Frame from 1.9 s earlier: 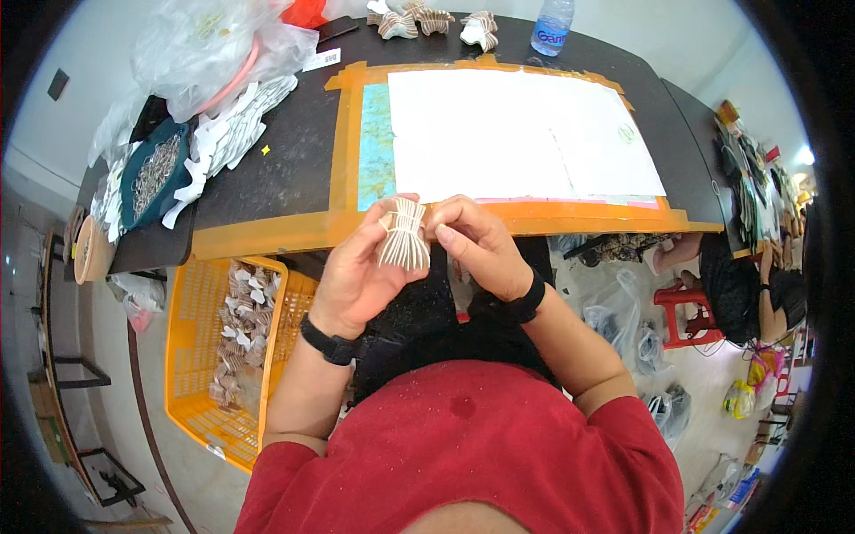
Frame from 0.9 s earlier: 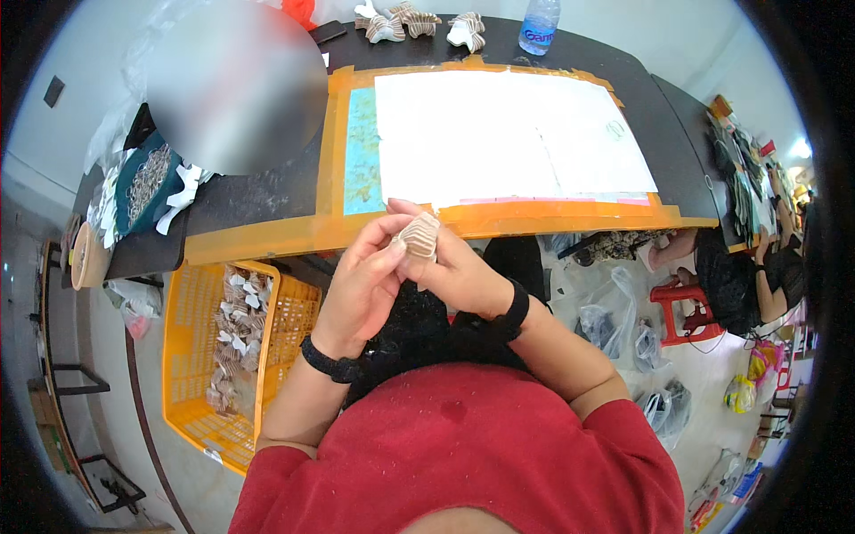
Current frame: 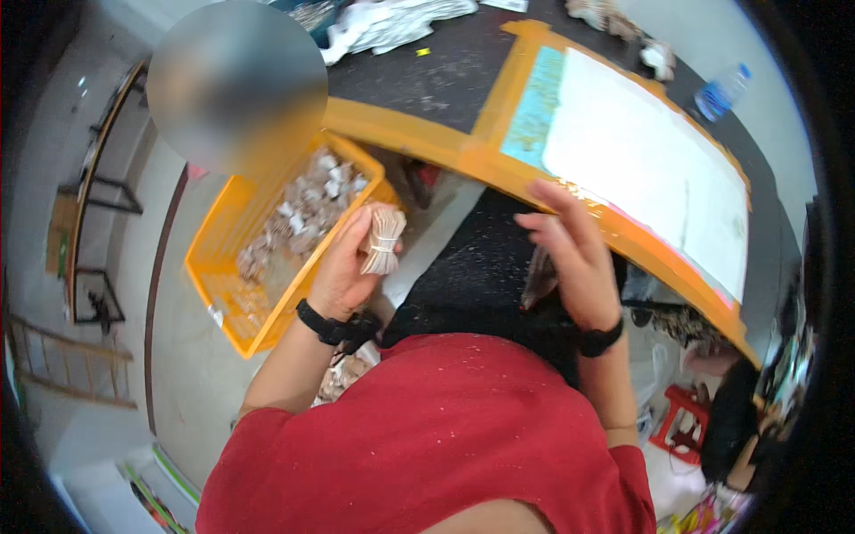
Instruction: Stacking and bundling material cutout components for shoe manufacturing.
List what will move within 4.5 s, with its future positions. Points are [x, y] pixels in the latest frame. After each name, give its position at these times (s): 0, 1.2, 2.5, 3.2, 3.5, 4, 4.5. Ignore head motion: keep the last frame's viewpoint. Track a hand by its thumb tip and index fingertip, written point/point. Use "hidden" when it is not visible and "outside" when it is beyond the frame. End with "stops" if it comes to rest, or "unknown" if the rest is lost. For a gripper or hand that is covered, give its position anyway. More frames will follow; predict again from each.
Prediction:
stack of tan and white cutouts: [656, 59] [656, 59] [662, 167] [623, 212] [620, 198] [617, 207] [607, 195]
left hand: [363, 212]/[386, 211] [411, 215]/[421, 193] [661, 122]/[665, 156] [600, 245]/[646, 167] [604, 221]/[623, 173] [585, 219]/[634, 187] [577, 219]/[628, 220]
right hand: [547, 224]/[538, 187] [640, 223]/[652, 204] [657, 226]/[702, 198] [622, 196]/[618, 201] [635, 212]/[634, 209] [612, 220]/[624, 221] [588, 210]/[595, 210]

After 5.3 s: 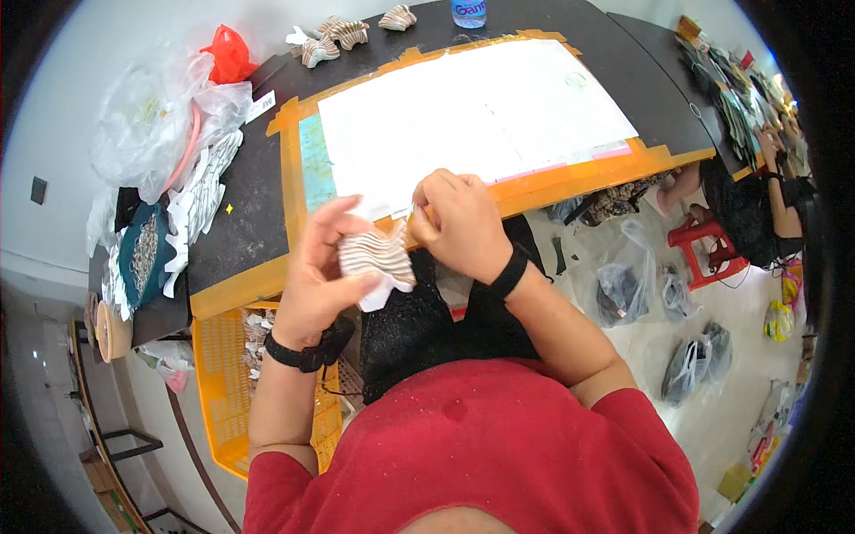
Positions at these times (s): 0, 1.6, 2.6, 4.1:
stack of tan and white cutouts: [377, 259] [390, 222] [359, 158] [328, 188]
thin rubber band: [407, 222] [555, 105] stops
left hand: [377, 272]/[355, 198] [416, 244]/[352, 187] [377, 162]/[364, 133] [351, 191]/[328, 169]
right hand: [423, 213]/[427, 206] [381, 196]/[387, 194] [389, 169]/[395, 146] [370, 182]/[378, 160]

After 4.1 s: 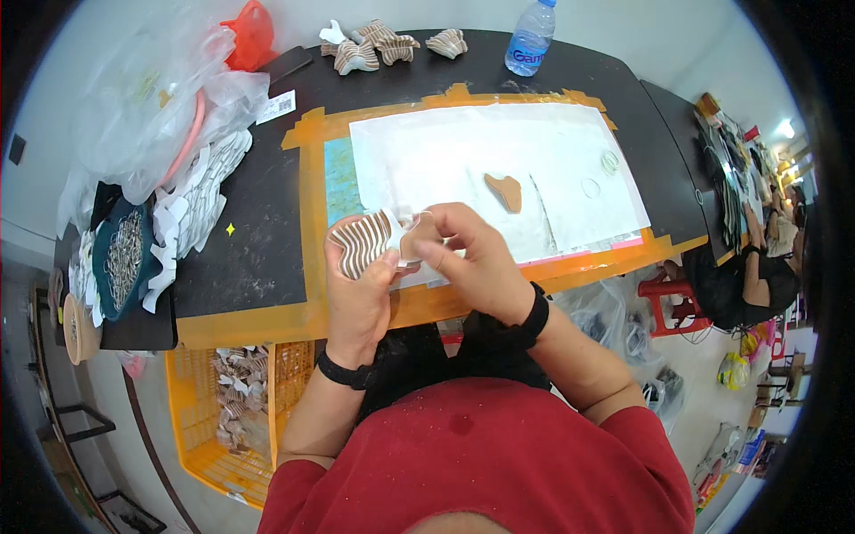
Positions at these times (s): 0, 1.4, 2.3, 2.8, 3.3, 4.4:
stack of tan and white cutouts: [365, 242] [412, 240] [375, 260] [408, 252] [372, 259] [383, 257]
tan shoe cutout piece: [418, 238] [446, 209] [446, 209] [446, 209] [446, 209] hidden
tan shoe cutout piece: hidden hidden [421, 255] [504, 195] stops
tan shoe cutout piece: hidden hidden hidden hidden [414, 267] [446, 206]
left hand: [393, 253]/[365, 218] [429, 255]/[409, 215] [396, 269]/[376, 236] [419, 262]/[407, 228] [390, 268]/[372, 235] [400, 261]/[388, 237]
right hand: [417, 250]/[423, 220] [454, 262]/[452, 228] [431, 263]/[436, 242] [460, 252]/[461, 212] [430, 267]/[437, 249] [426, 274]/[435, 254]

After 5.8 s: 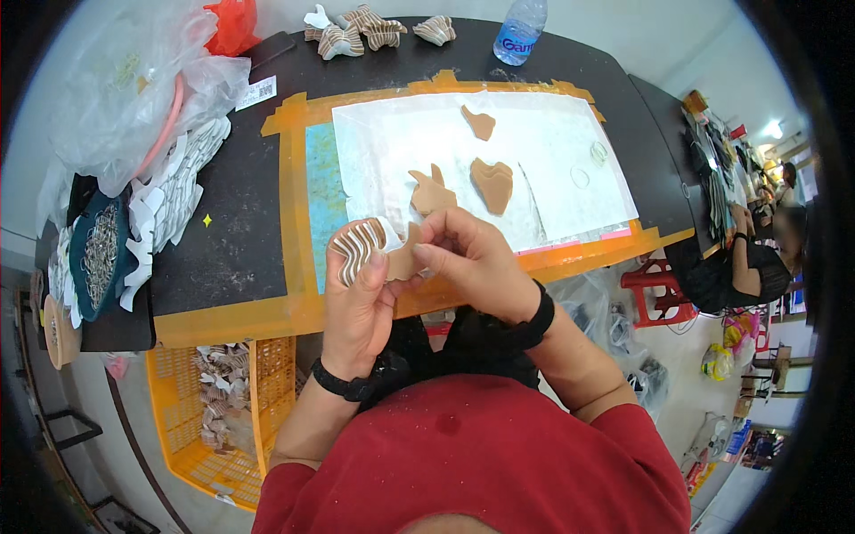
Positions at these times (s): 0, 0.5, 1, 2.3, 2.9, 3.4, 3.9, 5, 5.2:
stack of tan and white cutouts: [362, 247] [357, 253] [362, 250] [358, 255] [360, 258] [386, 258] [391, 261] [420, 261] [419, 258]
tan shoe cutout piece: [480, 124] [480, 124] [473, 127] [486, 121] [490, 148] [494, 173] [494, 173] [494, 173] hidden
tan shoe cutout piece: [405, 258] [439, 206] stops
tan shoe cutout piece: hidden hidden hidden hidden hidden hidden hidden [459, 243] [493, 188]
left hand: [378, 252]/[368, 223] [358, 256]/[352, 230] [364, 255]/[357, 224] [363, 261]/[353, 228] [371, 264]/[353, 231] [381, 261]/[381, 230] [405, 265]/[390, 236] [434, 260]/[415, 233] [423, 258]/[416, 232]
right hand: [415, 253]/[421, 246] [486, 137]/[494, 131] [491, 127]/[499, 124] [496, 121]/[493, 114] [480, 200]/[475, 185] [442, 276]/[442, 231] [426, 293]/[433, 262] [477, 258]/[477, 248] [508, 197]/[507, 193]

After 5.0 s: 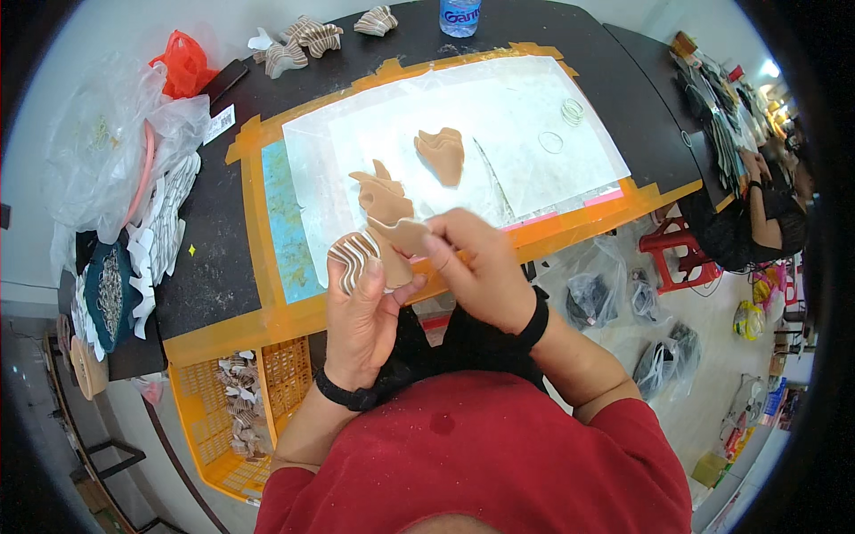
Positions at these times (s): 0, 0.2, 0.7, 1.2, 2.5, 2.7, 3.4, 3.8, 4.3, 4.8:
stack of tan and white cutouts: [366, 260] [366, 258] [344, 265] [341, 255] [343, 264] [336, 270] [333, 265] [359, 262] [336, 262] [326, 268]
tan shoe cutout piece: [405, 236] [443, 171] [431, 176] [431, 176] [431, 176] [431, 176] [431, 176] hidden hidden hidden
tan shoe cutout piece: hidden hidden hidden hidden hidden hidden [360, 268] [444, 178] stops
tan shoe cutout piece: hidden hidden hidden hidden hidden hidden hidden hidden [366, 287] [353, 302]
left hand: [374, 259]/[363, 232] [365, 258]/[364, 231] [349, 264]/[339, 241] [332, 250]/[339, 230] [332, 254]/[351, 236] [325, 263]/[339, 246] [324, 254]/[338, 243] [333, 247]/[362, 236] [326, 256]/[342, 244] [318, 257]/[338, 248]
right hand: [425, 250]/[428, 238] [459, 178]/[462, 173] [387, 275]/[386, 249] [384, 253]/[382, 212] [364, 293]/[367, 248] [357, 299]/[363, 256] [371, 286]/[370, 259] [462, 164]/[467, 151] [374, 283]/[373, 260] [360, 307]/[346, 262]

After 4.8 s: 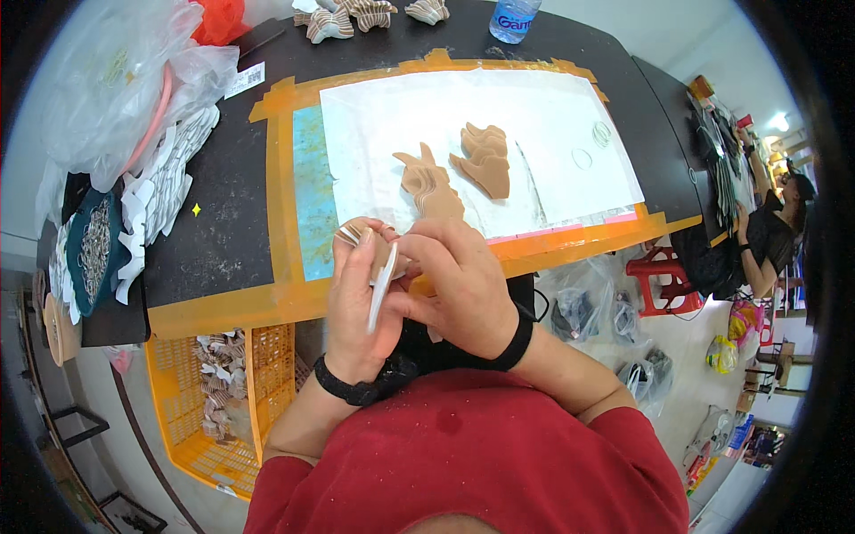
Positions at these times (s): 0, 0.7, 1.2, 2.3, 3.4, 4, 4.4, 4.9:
stack of tan and white cutouts: [361, 246] [376, 250] [395, 251] [378, 243] [375, 254] [392, 261] [418, 266] hidden
tan shoe cutout piece: [382, 286] [443, 202] [443, 202] [443, 202] hidden hidden hidden hidden
tan shoe cutout piece: hidden [438, 239] [484, 172] [480, 173] hidden hidden hidden hidden
tan shoe cutout piece: hidden hidden hidden hidden hidden [442, 229] [493, 180] hidden
left hand: [356, 233]/[376, 226] [408, 255]/[389, 229] [366, 223]/[395, 222] [366, 226]/[387, 214] [342, 230]/[378, 207] [370, 234]/[404, 204] [397, 242]/[420, 204] [391, 161]/[386, 151]
right hand: [396, 291]/[395, 241] [451, 275]/[447, 250] [510, 182]/[519, 162] [404, 273]/[408, 248] [456, 211]/[466, 201] [462, 236]/[468, 229] [427, 286]/[429, 268] [441, 202]/[455, 195]

